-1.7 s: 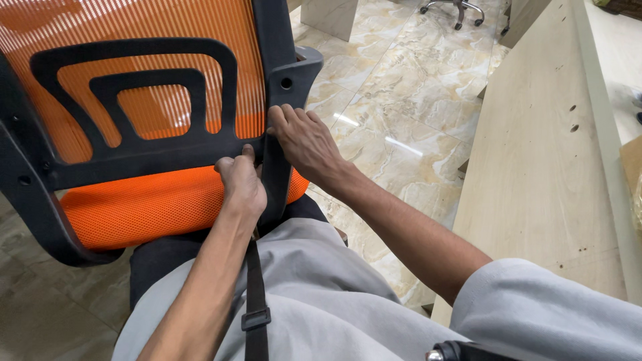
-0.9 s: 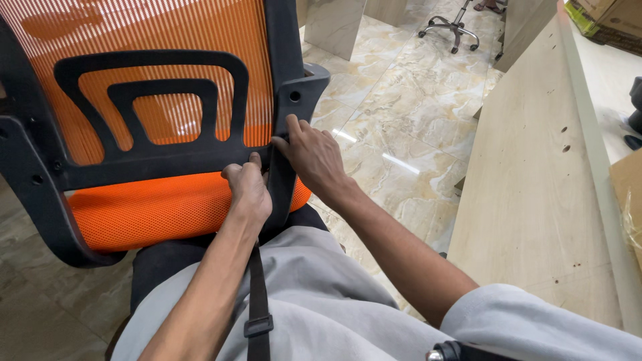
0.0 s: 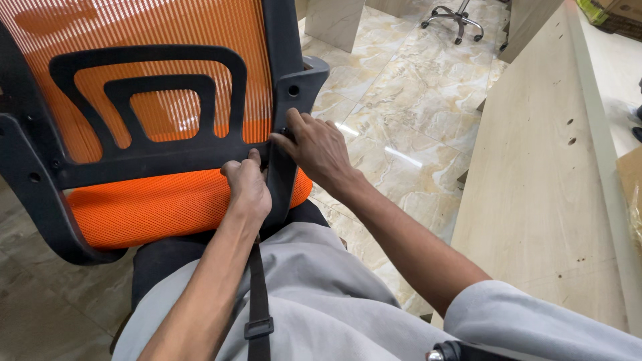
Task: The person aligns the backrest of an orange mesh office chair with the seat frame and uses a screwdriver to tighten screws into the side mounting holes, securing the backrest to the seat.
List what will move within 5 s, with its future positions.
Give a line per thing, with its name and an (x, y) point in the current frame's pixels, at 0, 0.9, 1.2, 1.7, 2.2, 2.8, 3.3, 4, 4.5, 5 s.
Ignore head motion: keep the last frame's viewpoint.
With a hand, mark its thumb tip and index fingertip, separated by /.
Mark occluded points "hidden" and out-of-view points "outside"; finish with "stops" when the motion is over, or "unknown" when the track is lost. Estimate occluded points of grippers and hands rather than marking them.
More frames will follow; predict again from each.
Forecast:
orange mesh chair backrest: (156, 85) (158, 86) (158, 85) (158, 84) (158, 86) (156, 88) (156, 90) (162, 93) (170, 92) (174, 81)
left hand: (255, 150)/(231, 167) (254, 151)/(232, 168) (254, 152)/(240, 163) (255, 151)/(229, 169) (253, 152)/(235, 165) (253, 152)/(244, 162) (251, 152)/(253, 160) (256, 155)/(252, 163) (260, 155)/(268, 161) (254, 151)/(259, 162)
right hand: (274, 135)/(293, 132) (271, 129)/(290, 144) (285, 141)/(283, 134) (269, 127)/(291, 143) (287, 141)/(283, 128) (272, 135)/(292, 149) (300, 125)/(309, 136) (311, 46)/(320, 40) (275, 33)/(279, 31) (287, 37)/(289, 31)

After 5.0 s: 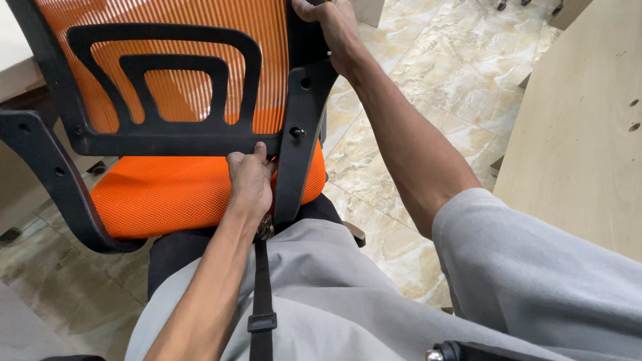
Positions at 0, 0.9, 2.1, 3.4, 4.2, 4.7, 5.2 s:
orange mesh chair backrest: (174, 66) (167, 69) (162, 71) (173, 74) (162, 69) (157, 68) (153, 61)
left hand: (262, 141)/(266, 154) (258, 139)/(253, 147) (257, 142)/(249, 152) (266, 142)/(274, 137) (280, 150)/(266, 160) (279, 150)/(275, 151) (281, 145)/(275, 145)
right hand: (296, 12)/(300, 5) (285, 7)/(294, 16) (277, 8)/(293, 3) (280, 2)/(290, 5) (286, 4)/(301, 23) outside/(295, 10) outside

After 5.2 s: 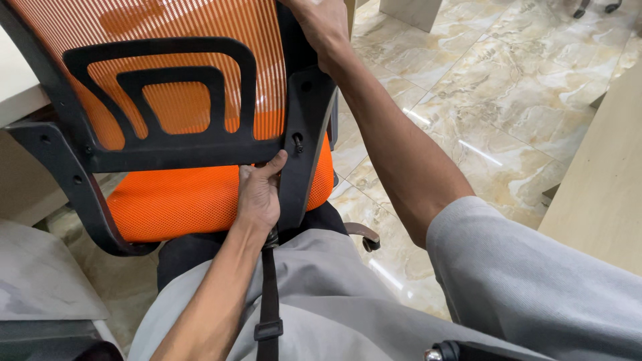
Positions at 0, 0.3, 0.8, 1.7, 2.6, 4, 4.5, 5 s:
orange mesh chair backrest: (173, 76) (170, 83) (170, 84) (168, 83) (160, 88) stops
black bolt: (298, 144) (298, 144) (298, 144) (298, 144) (298, 144) (284, 140) stops
left hand: (285, 155)/(280, 155) (285, 154)/(281, 154) (290, 162)/(273, 153) (286, 163)/(266, 152) (282, 162)/(273, 156) (279, 159)/(272, 163) (281, 160)/(277, 162) (281, 161)/(276, 154)
right hand: (280, 1)/(299, 14) (279, 5)/(298, 18) (290, 13)/(307, 33) (290, 9)/(304, 29) (314, 23)/(333, 23) (299, 145)/(301, 141) (288, 147)/(293, 140) (285, 146)/(291, 142)

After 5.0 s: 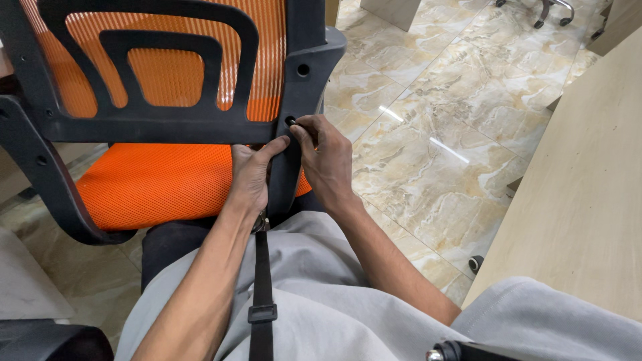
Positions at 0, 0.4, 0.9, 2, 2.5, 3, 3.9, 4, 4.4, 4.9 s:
small metal hex key: (295, 123) hidden hidden hidden hidden hidden hidden hidden hidden (351, 85)
left hand: (287, 141)/(282, 135) (286, 140)/(285, 134) (285, 140)/(286, 136) (284, 140)/(284, 136) (285, 140)/(287, 140) (283, 142)/(285, 137) (269, 131)/(277, 141) (262, 128)/(273, 140) (264, 124)/(276, 138) (267, 123)/(282, 129)
right hand: (293, 126)/(299, 123) (285, 118)/(298, 123) (278, 116)/(302, 125) (280, 129)/(285, 108) (280, 116)/(300, 124) (274, 120)/(298, 112) (290, 124)/(286, 111) (287, 122)/(286, 112) (283, 116)/(295, 119) (368, 70)/(359, 71)

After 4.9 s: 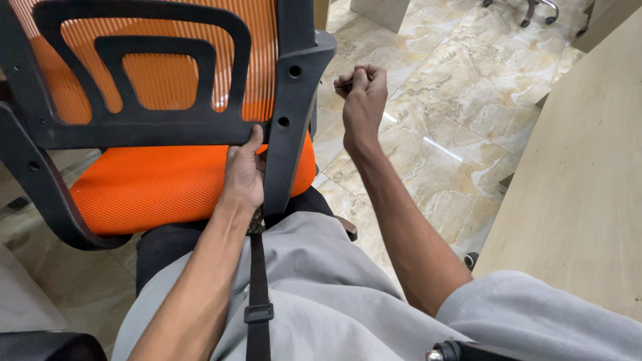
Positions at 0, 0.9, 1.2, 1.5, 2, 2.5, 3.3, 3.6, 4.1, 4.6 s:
left hand: (260, 124)/(276, 130) (259, 125)/(275, 132) (252, 126)/(271, 130) (253, 124)/(274, 126) (259, 127)/(271, 124) (262, 127)/(272, 120) (248, 140)/(237, 144) stops
right hand: (361, 68)/(351, 70) (302, 28)/(307, 36) (297, 27)/(311, 33) (297, 25)/(313, 29) (298, 22)/(313, 22) (303, 16)/(308, 21) (297, 22)/(310, 28) (299, 22)/(308, 26) (297, 20)/(306, 25) (353, 62)/(350, 54)

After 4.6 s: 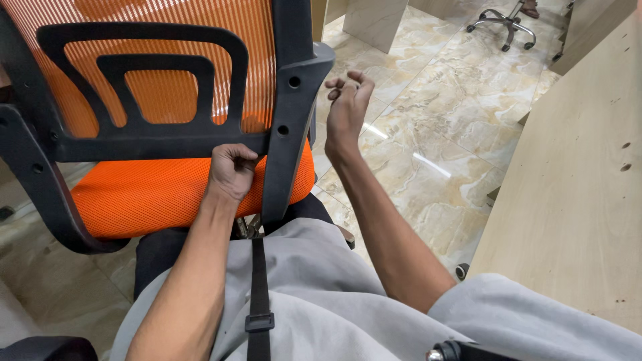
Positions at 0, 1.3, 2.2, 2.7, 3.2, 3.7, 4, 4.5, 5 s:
left hand: (248, 152)/(233, 155) (249, 150)/(236, 150) (249, 150)/(239, 151) (250, 150)/(238, 151) (251, 156)/(244, 154) (251, 154)/(248, 150) (251, 151)/(241, 150) stops
right hand: (347, 79)/(344, 72) (300, 121)/(291, 121) (283, 136)/(288, 134) (278, 131)/(284, 131) (273, 128)/(291, 142) (271, 130)/(284, 126) (280, 132)/(283, 129) (265, 128)/(285, 141) (275, 144)/(286, 123)

